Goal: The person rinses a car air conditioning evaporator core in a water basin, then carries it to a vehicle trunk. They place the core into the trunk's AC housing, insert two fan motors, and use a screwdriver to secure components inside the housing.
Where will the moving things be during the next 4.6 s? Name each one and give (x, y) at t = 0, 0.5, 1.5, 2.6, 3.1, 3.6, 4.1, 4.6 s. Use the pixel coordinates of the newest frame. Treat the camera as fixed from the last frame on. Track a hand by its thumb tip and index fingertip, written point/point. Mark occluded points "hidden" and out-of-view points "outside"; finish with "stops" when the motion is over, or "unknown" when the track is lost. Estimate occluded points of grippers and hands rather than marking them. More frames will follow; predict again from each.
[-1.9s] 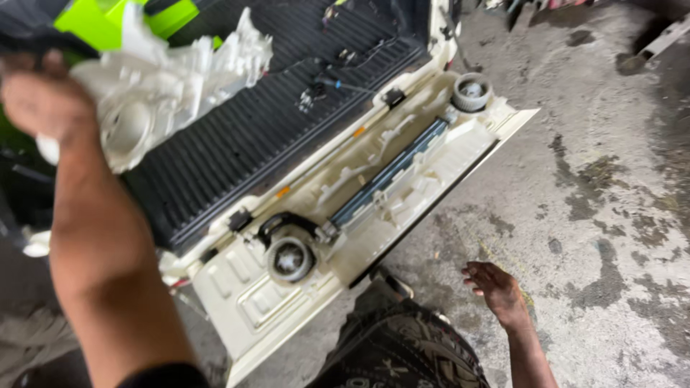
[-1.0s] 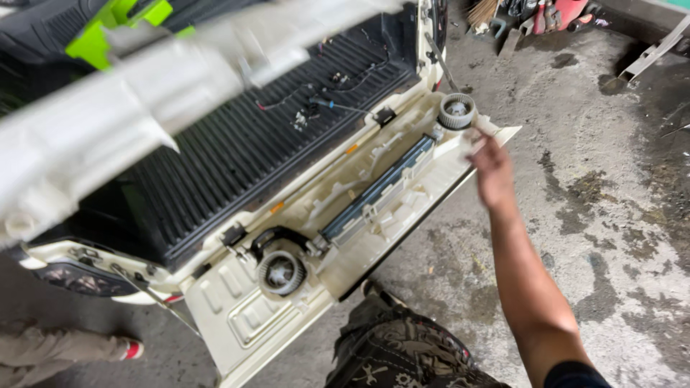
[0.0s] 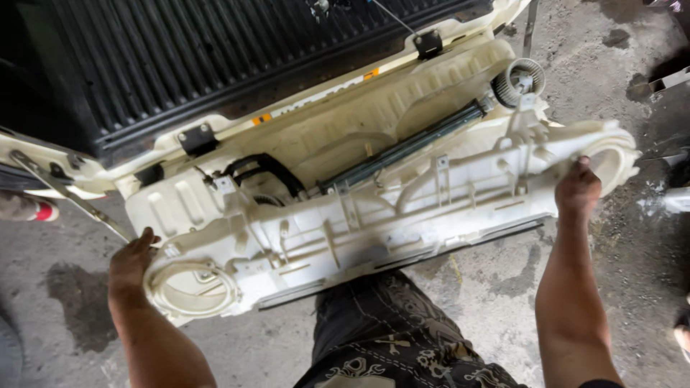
long white plastic AC housing cover: (394, 210) (379, 199) (390, 157) (392, 120) (390, 123) (391, 130) (394, 135) (392, 139)
left hand: (150, 231)/(158, 239) (147, 223)/(163, 242) (247, 224)/(221, 229) (388, 187)/(380, 182) (381, 158)/(372, 153) (376, 203)/(371, 198) (368, 208)/(362, 195) (377, 193)/(372, 202)
right hand: (586, 156)/(565, 178) (506, 132)/(538, 131) (508, 72)/(526, 82) (510, 16)/(537, 25) (507, 32)/(528, 43) (503, 40)/(529, 51) (505, 46)/(530, 61) (496, 57)/(520, 64)

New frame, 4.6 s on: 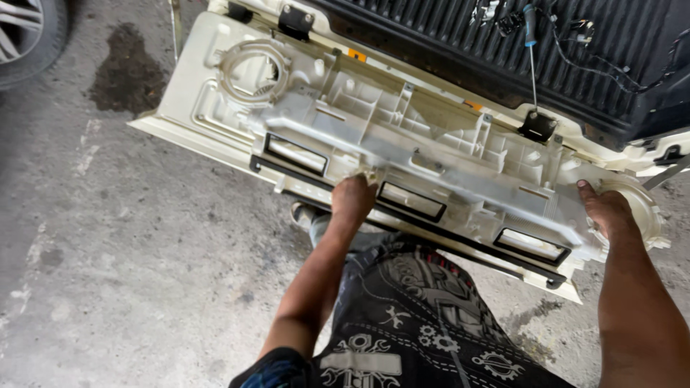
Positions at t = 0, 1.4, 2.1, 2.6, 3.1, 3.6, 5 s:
long white plastic AC housing cover: (429, 160) (420, 169) (439, 181) (431, 177) (438, 176) (434, 179) (423, 175)
left hand: (373, 184)/(364, 187) (298, 101)/(275, 92) (308, 103)/(294, 112) (302, 97)/(287, 103) (310, 120)/(293, 106) (305, 124)/(295, 118) (283, 109)/(256, 95)
right hand: (579, 181)/(592, 209) (556, 209)/(569, 218) (570, 221)/(592, 228) (562, 218)/(574, 223) (572, 221)/(585, 223) (562, 218)/(581, 220) (423, 191)/(427, 185)

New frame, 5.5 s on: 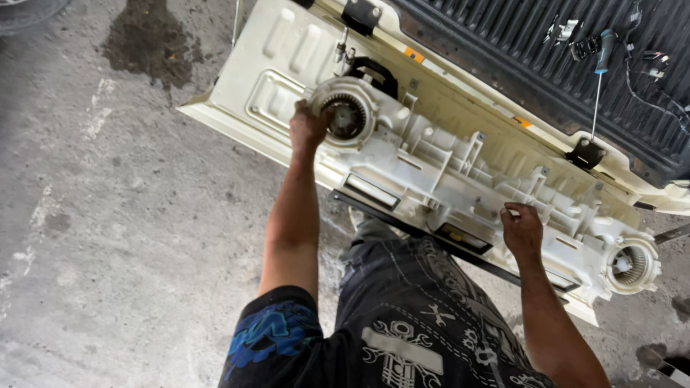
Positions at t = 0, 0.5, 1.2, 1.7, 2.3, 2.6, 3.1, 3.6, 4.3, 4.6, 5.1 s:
long white plastic AC housing cover: (474, 196) (485, 198) (479, 199) (480, 199) (475, 197) (490, 197) (471, 173) (440, 156) (444, 159) (446, 162) (433, 166)
left hand: (330, 111)/(305, 106) (329, 103)/(310, 108) (448, 154)/(444, 122) (439, 154)/(438, 128) (431, 153)/(429, 127) (415, 133)/(402, 110) (330, 107)/(312, 106) (335, 111)/(316, 113) (335, 106)/(329, 112) (343, 102)/(334, 92) (337, 106)/(325, 108)
right hand: (504, 211)/(508, 206) (496, 211)/(501, 208) (541, 212)/(563, 204) (533, 213)/(555, 201) (533, 212)/(551, 202) (538, 209)/(553, 199) (414, 132)/(418, 115) (386, 110)/(397, 92) (394, 109)/(407, 95) (389, 121)/(403, 91) (364, 142)/(386, 96)

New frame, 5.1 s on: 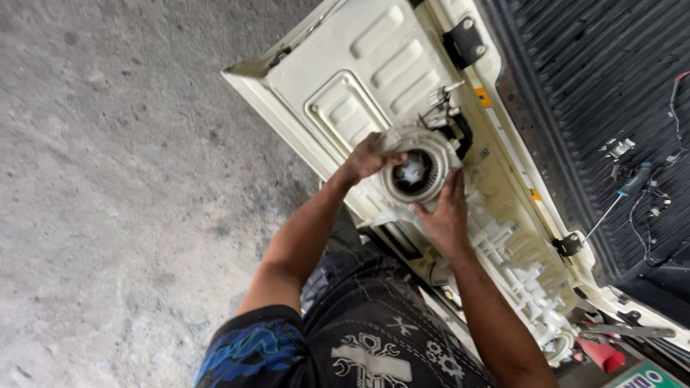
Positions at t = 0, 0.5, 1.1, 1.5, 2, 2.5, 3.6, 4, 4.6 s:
long white plastic AC housing cover: (477, 264) (487, 260) (486, 271) (468, 260) (459, 249) (458, 225) (459, 243) (470, 259) (449, 250)
left hand: (407, 157)/(383, 134) (419, 145)/(404, 118) (463, 220)/(486, 185) (427, 253)/(469, 217) (423, 247)/(466, 210) (425, 232)/(451, 202) (490, 328)/(517, 303) (498, 333)/(524, 308) (530, 295)/(530, 275)
right hand: (414, 200)/(458, 165) (415, 211)/(457, 189) (450, 232)/(458, 215) (460, 279)/(484, 258) (488, 312)/(501, 297) (455, 353)/(465, 346) (504, 356)/(522, 355) (511, 362)/(537, 350) (510, 345)/(537, 352)

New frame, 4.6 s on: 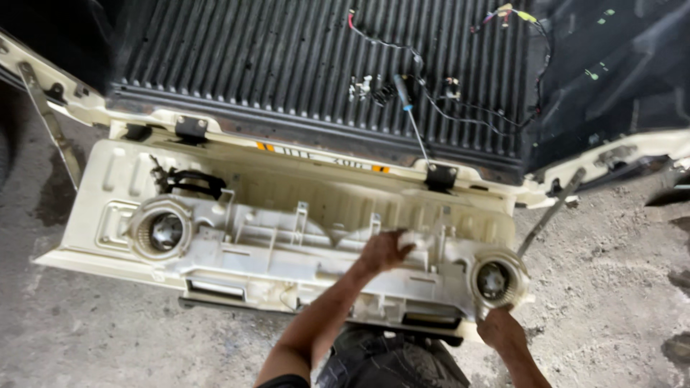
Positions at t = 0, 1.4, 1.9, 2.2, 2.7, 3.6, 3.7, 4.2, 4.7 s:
blue and black screwdriver: (411, 115) (412, 118) (505, 69) (433, 193) (422, 186) (415, 201) (413, 203) (409, 266) outside
small metal screws: hidden hidden (350, 89) (350, 95) (356, 100) (331, 96) (330, 98) (350, 186) (424, 309)
left hand: (411, 246)/(403, 228) (357, 99)/(358, 91) (351, 101)/(358, 90) (352, 102)/(359, 98) (360, 106)/(360, 103) (327, 93)/(329, 94) (323, 95)/(327, 96) (343, 183)/(348, 183) (420, 297)/(427, 301)
right hand: (475, 315)/(516, 302) (404, 110)/(415, 100) (516, 109)/(521, 94) (462, 218)/(452, 207) (431, 246)/(421, 218) (426, 252)/(419, 221) (428, 256)/(416, 225) (433, 304)/(418, 290) outside

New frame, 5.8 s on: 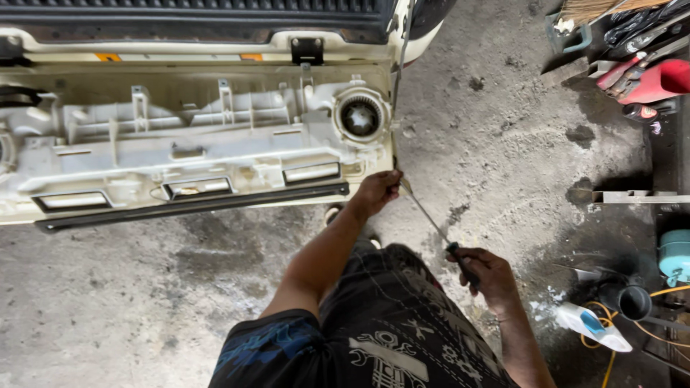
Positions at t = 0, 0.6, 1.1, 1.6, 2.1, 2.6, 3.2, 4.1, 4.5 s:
blue and black screwdriver: (443, 237) (426, 185) (412, 171) (403, 156) (392, 134) (379, 118) (390, 125) (374, 121) (375, 122)
small metal screws: (400, 179) (383, 166) (383, 166) (389, 164) hidden hidden hidden hidden hidden
left hand: (394, 170)/(398, 176) (376, 158)/(380, 162) (374, 159)/(378, 161) (379, 154)/(382, 157) (370, 158)/(377, 156) (395, 143)/(384, 134) (394, 144)/(384, 138) (386, 142)/(377, 135) (365, 141)/(370, 134)
right hand: (465, 259)/(457, 251) (446, 208)/(443, 191) (428, 189)/(426, 176) (416, 164)/(416, 160) (394, 134)/(386, 112) (381, 127)/(386, 113) (398, 128)/(400, 114) (391, 132)/(378, 114) (386, 123)/(378, 105)

